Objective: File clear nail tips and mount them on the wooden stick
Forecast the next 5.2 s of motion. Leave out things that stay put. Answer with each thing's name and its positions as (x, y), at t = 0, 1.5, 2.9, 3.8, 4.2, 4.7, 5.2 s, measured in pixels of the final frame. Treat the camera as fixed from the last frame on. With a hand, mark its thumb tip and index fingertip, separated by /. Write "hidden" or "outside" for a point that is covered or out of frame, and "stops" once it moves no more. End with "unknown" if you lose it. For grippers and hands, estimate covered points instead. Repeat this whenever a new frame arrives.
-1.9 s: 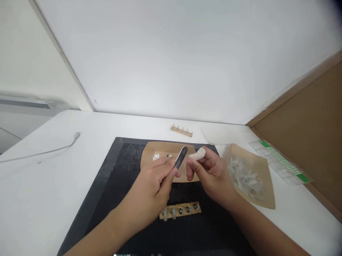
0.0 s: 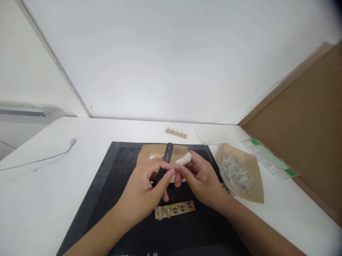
black nail file: (165, 164) hidden (170, 164) (169, 165) (170, 164) stops
clear nail tip: (174, 166) (176, 168) (173, 168) (176, 159) (175, 160) stops

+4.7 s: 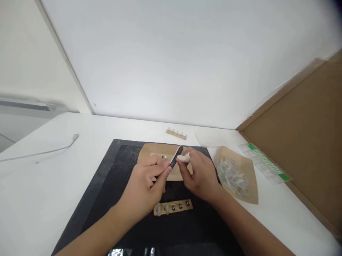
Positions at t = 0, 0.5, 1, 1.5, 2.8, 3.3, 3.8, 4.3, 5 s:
left hand: (171, 167)/(166, 190) (171, 167)/(165, 190) (169, 165)/(165, 186) (169, 166)/(165, 186) (170, 166)/(165, 186) (170, 167)/(163, 190) (169, 165)/(165, 186) (169, 166)/(165, 185) (169, 166)/(168, 179)

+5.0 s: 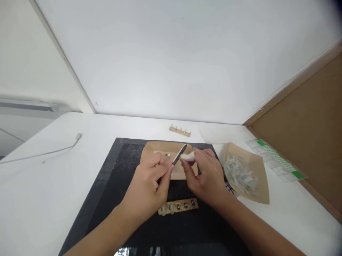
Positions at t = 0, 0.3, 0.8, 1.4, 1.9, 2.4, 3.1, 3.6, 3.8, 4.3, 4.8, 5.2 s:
black nail file: (175, 161) (174, 160) (175, 159) (176, 160) (175, 160) (174, 160) (175, 161) (158, 146) (138, 141) (137, 147) (137, 154) (137, 154)
clear nail tip: (180, 159) (177, 162) (179, 158) (181, 155) (176, 163) (174, 165) (174, 166) (183, 158) (186, 157) (186, 159) (180, 165) (178, 165)
left hand: (172, 165)/(172, 179) (172, 165)/(173, 179) (172, 165)/(176, 170) (175, 166)/(184, 162) (172, 168)/(181, 166) (171, 168)/(181, 165) (172, 169)/(183, 165) (157, 154)/(162, 149) (139, 145)/(137, 136) (154, 148)/(155, 151) (177, 168)/(184, 164) (175, 167)/(180, 167)
right hand: (182, 160)/(189, 170) (181, 161)/(188, 172) (182, 159)/(186, 166) (183, 157)/(186, 161) (182, 160)/(186, 167) (180, 162)/(184, 169) (181, 162)/(185, 169) (185, 160)/(188, 165) (187, 159)/(190, 160) (187, 161)/(190, 165) (181, 165)/(185, 169) (181, 164)/(184, 171)

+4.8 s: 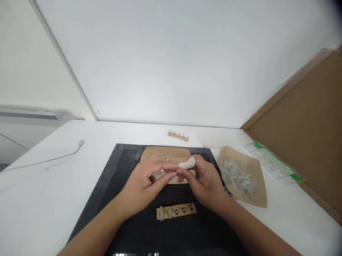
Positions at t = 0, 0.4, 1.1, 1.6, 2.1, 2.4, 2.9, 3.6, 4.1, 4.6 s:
clear nail tip: (177, 169) (175, 169) (182, 163) (179, 163) (179, 169) (179, 171) (177, 174) (181, 178) (177, 169) (180, 171)
left hand: (173, 172)/(180, 168) (171, 171)/(176, 171) (160, 160)/(164, 159) (169, 166)/(172, 170) (175, 171)/(179, 169) (177, 173)/(179, 173) (177, 171)/(175, 175) (176, 172)/(169, 167) (169, 166)/(169, 165) (127, 156)/(124, 160)
right hand: (178, 169)/(182, 173) (178, 169)/(181, 175) (182, 163)/(186, 169) (180, 162)/(184, 166) (185, 169)/(188, 175) (191, 175)/(188, 185) (186, 178)/(189, 188) (178, 188)/(186, 172) (180, 174)/(180, 170) (181, 169)/(183, 172)

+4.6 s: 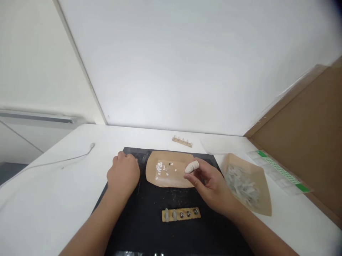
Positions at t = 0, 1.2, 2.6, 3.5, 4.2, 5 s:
black nail file: (141, 169) (140, 174) (184, 169) (180, 171) stops
clear nail tip: (185, 174) (187, 167) (180, 170) (184, 167) stops
left hand: (136, 159)/(132, 163) (140, 169)/(136, 175) (180, 174)/(183, 180) (179, 175)/(184, 183) (176, 175)/(182, 182) (176, 175)/(182, 181)
right hand: (187, 172)/(188, 175) (193, 169)/(192, 174) (188, 173)/(189, 181) (191, 170)/(191, 180) (188, 169)/(189, 178) (188, 168)/(193, 177)

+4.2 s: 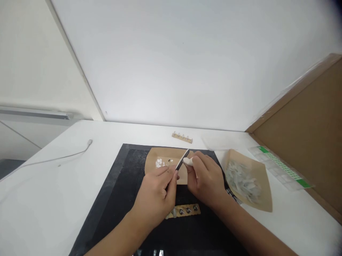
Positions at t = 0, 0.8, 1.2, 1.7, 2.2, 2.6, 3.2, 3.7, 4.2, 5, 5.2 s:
black nail file: (178, 167) (177, 167) (177, 169) (167, 160) (130, 156) (124, 165) stops
clear nail tip: (183, 162) (183, 164) (181, 168) (180, 168) (181, 167) (180, 172) (181, 183) (182, 184) (183, 189) (186, 204) (184, 209)
left hand: (176, 173)/(181, 180) (175, 174)/(182, 179) (176, 175)/(181, 180) (166, 166)/(169, 166) (132, 154)/(131, 153) (174, 169)/(174, 171) (183, 178)/(181, 181) (184, 183)/(180, 185) (185, 186)/(183, 189) (180, 186)/(172, 199) (178, 187)/(176, 198)
right hand: (188, 166)/(188, 176) (188, 166)/(193, 175) (187, 166)/(191, 175) (185, 166)/(191, 175) (186, 167)/(195, 175) (185, 172)/(194, 181) (181, 188)/(190, 186) (182, 192)/(190, 187) (183, 192)/(191, 192) (188, 213)/(192, 205) (186, 221)/(189, 210)

